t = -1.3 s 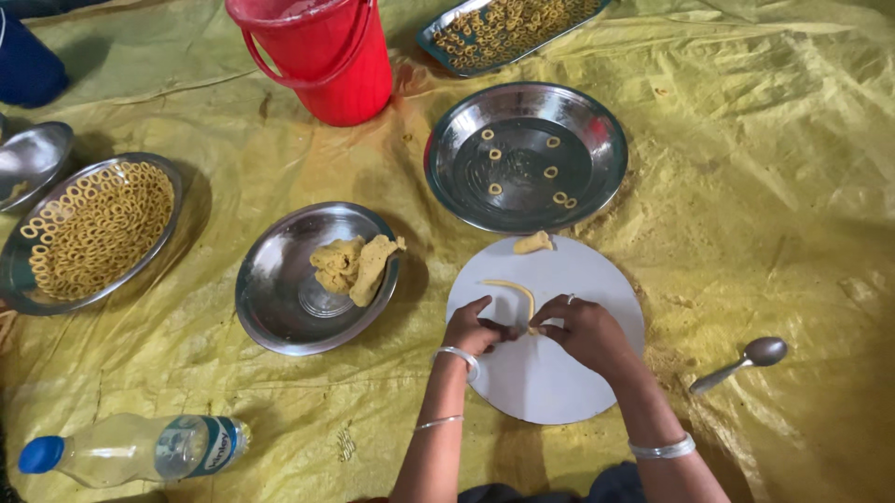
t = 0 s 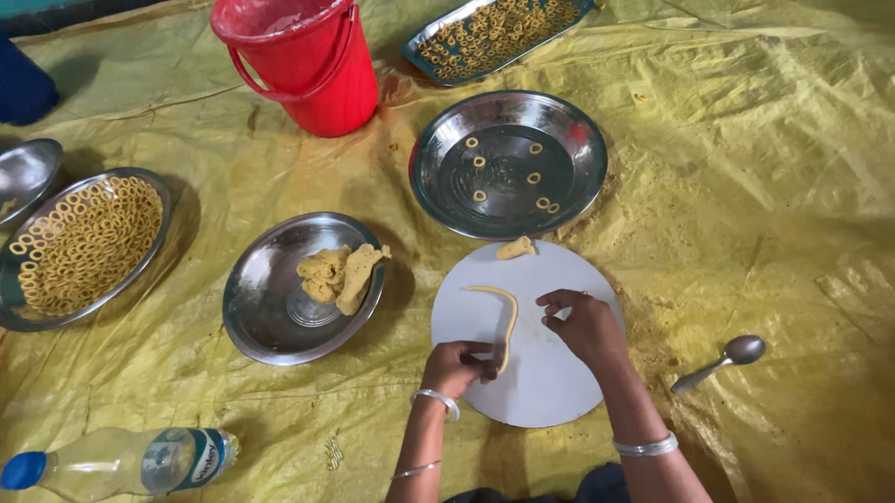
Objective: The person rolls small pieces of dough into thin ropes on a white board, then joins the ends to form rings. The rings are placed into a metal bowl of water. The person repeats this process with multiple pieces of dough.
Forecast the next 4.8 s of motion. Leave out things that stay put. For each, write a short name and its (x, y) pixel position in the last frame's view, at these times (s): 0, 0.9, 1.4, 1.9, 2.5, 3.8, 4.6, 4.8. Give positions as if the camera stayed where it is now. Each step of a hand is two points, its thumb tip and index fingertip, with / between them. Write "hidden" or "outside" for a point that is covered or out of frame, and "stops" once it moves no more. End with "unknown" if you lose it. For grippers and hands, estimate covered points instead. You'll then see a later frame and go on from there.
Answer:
thin dough rope: (513, 310) (513, 310) (517, 312) (543, 320) (541, 335) (554, 363) (548, 349) (542, 320)
left hand: (491, 367)/(491, 350) (505, 357)/(500, 335) (509, 348)/(515, 327) (497, 315)/(496, 312) (481, 314)/(488, 295) (553, 375)/(531, 312) (541, 388)/(502, 328) (543, 328)/(509, 280)
right hand: (546, 323)/(544, 304) (541, 330)/(537, 315) (536, 346)/(535, 326) (579, 327)/(572, 312) (606, 308)/(595, 292) (590, 290)/(603, 262) stops

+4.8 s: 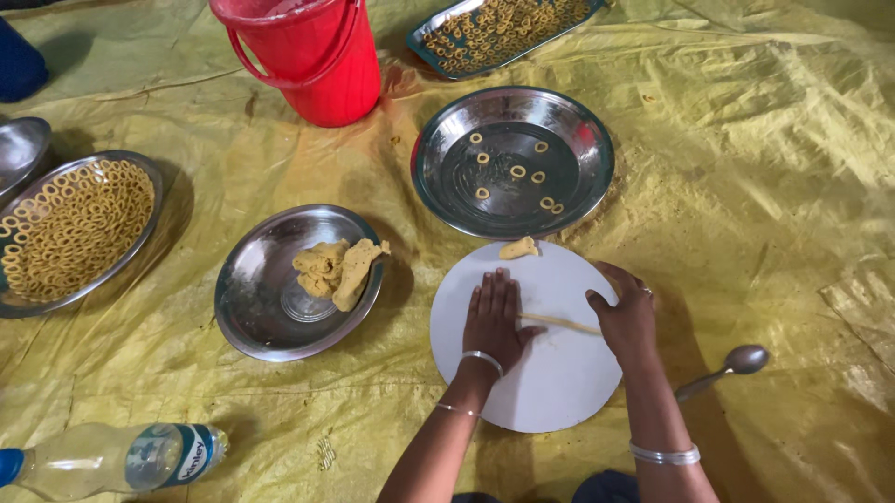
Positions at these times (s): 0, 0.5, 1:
left hand: (543, 328)/(510, 278) (547, 355)/(515, 302) (548, 370)/(515, 315)
right hand: (589, 297)/(603, 266) (578, 302)/(585, 273) (575, 302)/(582, 274)

